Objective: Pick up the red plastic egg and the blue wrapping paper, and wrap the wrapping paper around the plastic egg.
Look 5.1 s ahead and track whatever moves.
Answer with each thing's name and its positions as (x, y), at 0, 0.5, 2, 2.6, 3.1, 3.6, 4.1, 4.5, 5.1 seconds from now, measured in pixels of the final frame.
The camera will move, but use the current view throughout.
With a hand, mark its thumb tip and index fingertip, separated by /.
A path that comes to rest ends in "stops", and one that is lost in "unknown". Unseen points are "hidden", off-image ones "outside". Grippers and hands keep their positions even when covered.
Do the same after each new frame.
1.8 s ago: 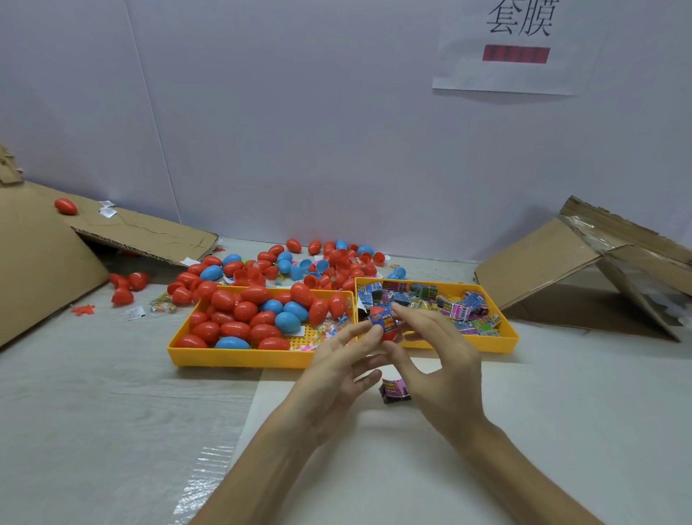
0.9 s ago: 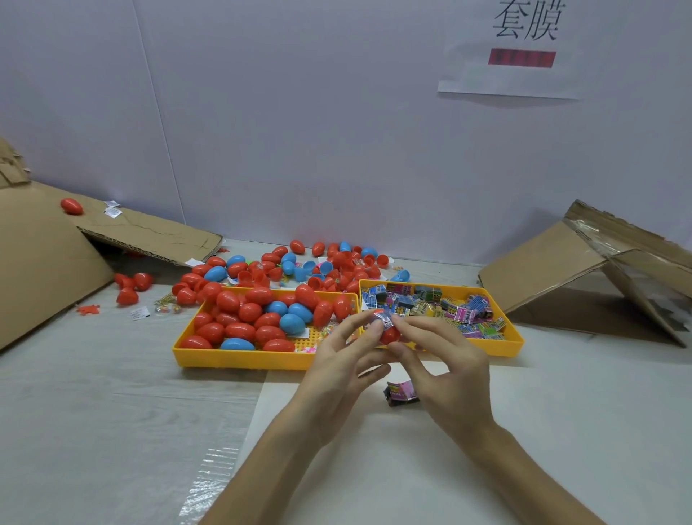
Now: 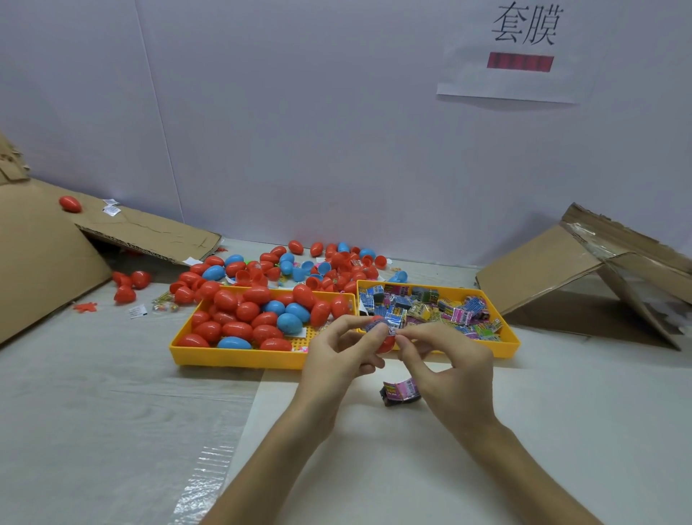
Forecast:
red plastic egg: (383, 337) (392, 335) (380, 327) (392, 333) (388, 332) (394, 331) (402, 340) stops
blue wrapping sleeve: (382, 328) (391, 329) (377, 322) (391, 329) (388, 330) (394, 331) (403, 338) stops
left hand: (387, 325)/(385, 320) (403, 340)/(396, 311) (393, 333)/(376, 308) (407, 343)/(396, 313) (398, 340)/(392, 311) (401, 338)/(401, 302) (405, 344)/(414, 316) (409, 345)/(422, 318) (400, 345)/(397, 326)
right hand: (401, 338)/(399, 332) (410, 335)/(408, 338) (397, 330)/(395, 324) (406, 337)/(404, 341) (403, 339)/(404, 346) (413, 329)/(406, 324) (412, 330)/(406, 340) (415, 329)/(404, 340) (409, 332)/(409, 330)

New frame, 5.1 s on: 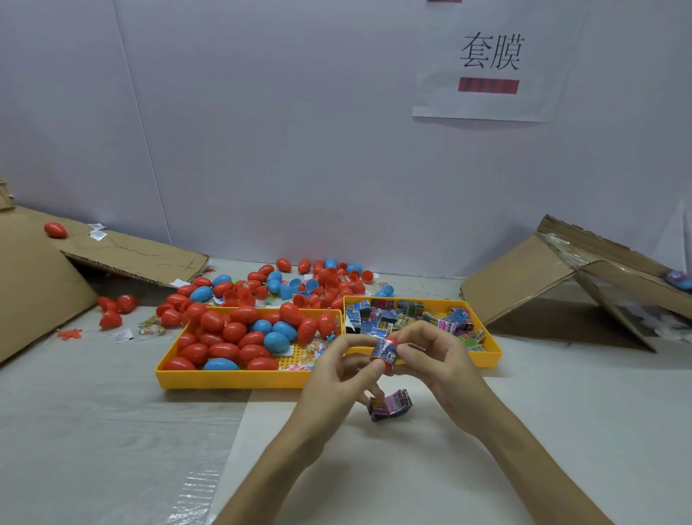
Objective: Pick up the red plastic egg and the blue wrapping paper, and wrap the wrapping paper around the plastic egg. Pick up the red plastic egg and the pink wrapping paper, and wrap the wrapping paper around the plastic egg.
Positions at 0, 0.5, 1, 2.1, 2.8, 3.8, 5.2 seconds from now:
red plastic egg: (386, 353) (385, 357) (419, 323) hidden hidden hidden hidden
blue wrapping sleeve: (385, 352) (380, 357) (424, 325) hidden hidden hidden hidden
pink wrapping sleeve: (391, 403) (391, 403) (391, 403) (386, 399) (391, 400) (401, 386) (390, 360)
left hand: (383, 359)/(380, 341) (383, 359)/(387, 341) (396, 413)/(405, 361) (388, 407)/(390, 373) (389, 408)/(392, 372) (389, 387)/(397, 390) (382, 367)/(378, 378)
right hand: (391, 346)/(392, 344) (392, 357)/(392, 345) (431, 323)/(427, 308) (382, 393)/(405, 396) (390, 385)/(403, 396) (396, 370)/(401, 378) (398, 356)/(397, 344)

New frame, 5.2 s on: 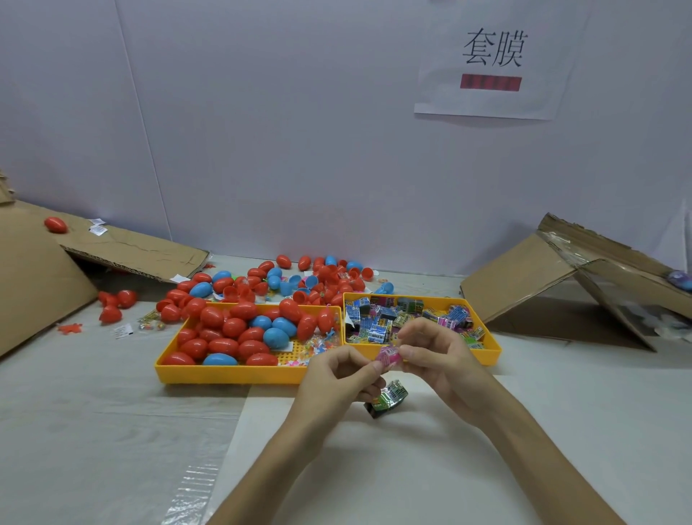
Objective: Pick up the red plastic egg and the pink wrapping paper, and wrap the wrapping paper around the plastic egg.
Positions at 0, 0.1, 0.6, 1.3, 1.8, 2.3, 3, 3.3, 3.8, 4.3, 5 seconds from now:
red plastic egg: (262, 360) (262, 360) (262, 360) (262, 360) (262, 360) (262, 360) (262, 360) (262, 360) hidden hidden (350, 335)
pink wrapping sleeve: (389, 356) (389, 358) (382, 372) (381, 372) (376, 365) (377, 373) (385, 376) (396, 373) (383, 354) (374, 341) (380, 339)
left hand: (382, 363)/(377, 375) (384, 364)/(378, 375) (369, 373)/(375, 361) (381, 368)/(384, 366) (368, 359)/(383, 356) (366, 366)/(381, 353) (373, 367)/(388, 347) (372, 354)/(381, 344) (271, 353)/(276, 332) (286, 336)/(289, 326) (356, 341)/(348, 318)
right hand: (397, 353)/(396, 341) (395, 356)/(395, 343) (390, 366)/(391, 351) (386, 368)/(387, 352) (389, 369)/(385, 356) (385, 365)/(379, 353) (383, 365)/(385, 355) (396, 357)/(399, 353) (397, 354)/(391, 346) (402, 347)/(387, 340) (419, 332)/(397, 339)

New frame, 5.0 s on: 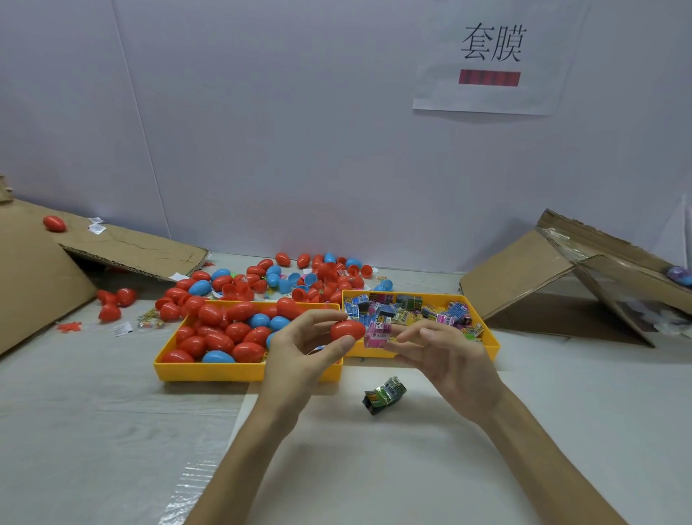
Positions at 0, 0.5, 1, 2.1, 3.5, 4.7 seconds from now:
red plastic egg: (347, 331) (355, 341) (357, 348) (361, 355) (366, 357) (365, 338)
pink wrapping sleeve: (377, 336) (375, 337) (376, 344) (375, 352) (374, 352) (363, 325)
left hand: (354, 338)/(346, 315) (365, 348)/(357, 324) (372, 355)/(364, 333) (375, 366)/(365, 340) (381, 368)/(371, 344) (354, 328)/(371, 324)
right hand: (417, 329)/(394, 336) (409, 332)/(389, 338) (399, 334)/(385, 334) (382, 350)/(381, 344) (374, 351)/(379, 323) (367, 353)/(378, 330)

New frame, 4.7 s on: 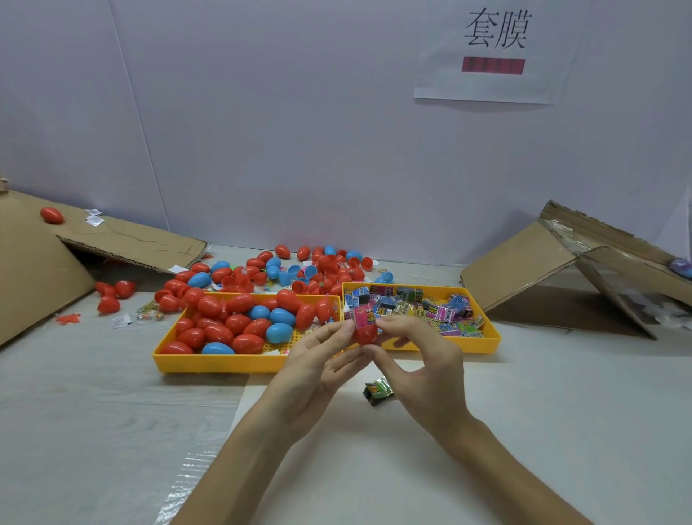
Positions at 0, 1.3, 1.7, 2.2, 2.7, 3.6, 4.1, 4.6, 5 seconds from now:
left hand: (355, 320)/(371, 316) (360, 325)/(378, 320) (357, 314)/(379, 312) (362, 322)/(384, 327) (353, 311)/(385, 308) (360, 318)/(385, 323) (365, 326)/(385, 329) (358, 315)/(384, 318) (363, 322)/(389, 327)
right hand: (368, 344)/(379, 322) (373, 342)/(378, 319) (372, 340)/(378, 313) (372, 343)/(380, 323) (371, 340)/(376, 312) (369, 343)/(370, 307) (373, 342)/(370, 320) stops

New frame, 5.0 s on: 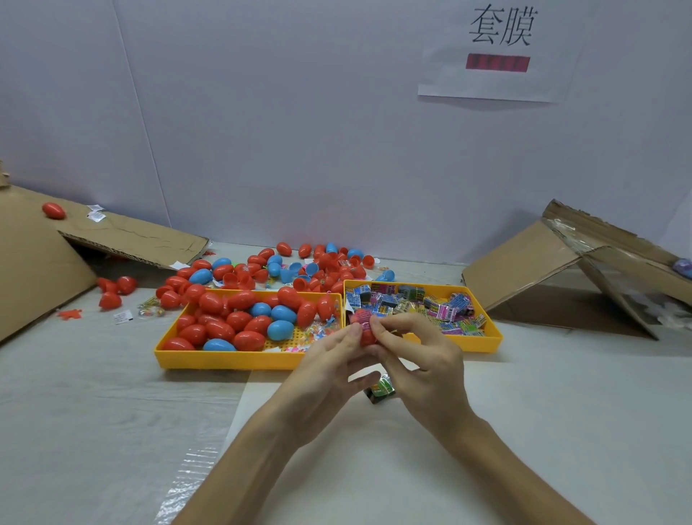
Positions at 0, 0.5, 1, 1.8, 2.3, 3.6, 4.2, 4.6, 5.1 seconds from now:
pink wrapping sleeve: (362, 318) (358, 315) (364, 316) (364, 320) (368, 327) (376, 327) (364, 317) (367, 320) (380, 325)
left hand: (365, 319)/(390, 325) (350, 315)/(387, 317) (365, 316)/(393, 325) (371, 325)/(374, 319) (379, 331)/(376, 318) (387, 343)/(381, 319) (376, 331)/(369, 306) (380, 334)/(372, 308) (366, 331)/(364, 314)
right hand: (377, 341)/(374, 315) (375, 340)/(377, 313) (377, 342)/(380, 311) (385, 327)/(382, 323) (388, 332)/(393, 336) (391, 340)/(395, 344) (385, 330)/(388, 316) (386, 329)/(385, 323) (383, 332)/(381, 303)

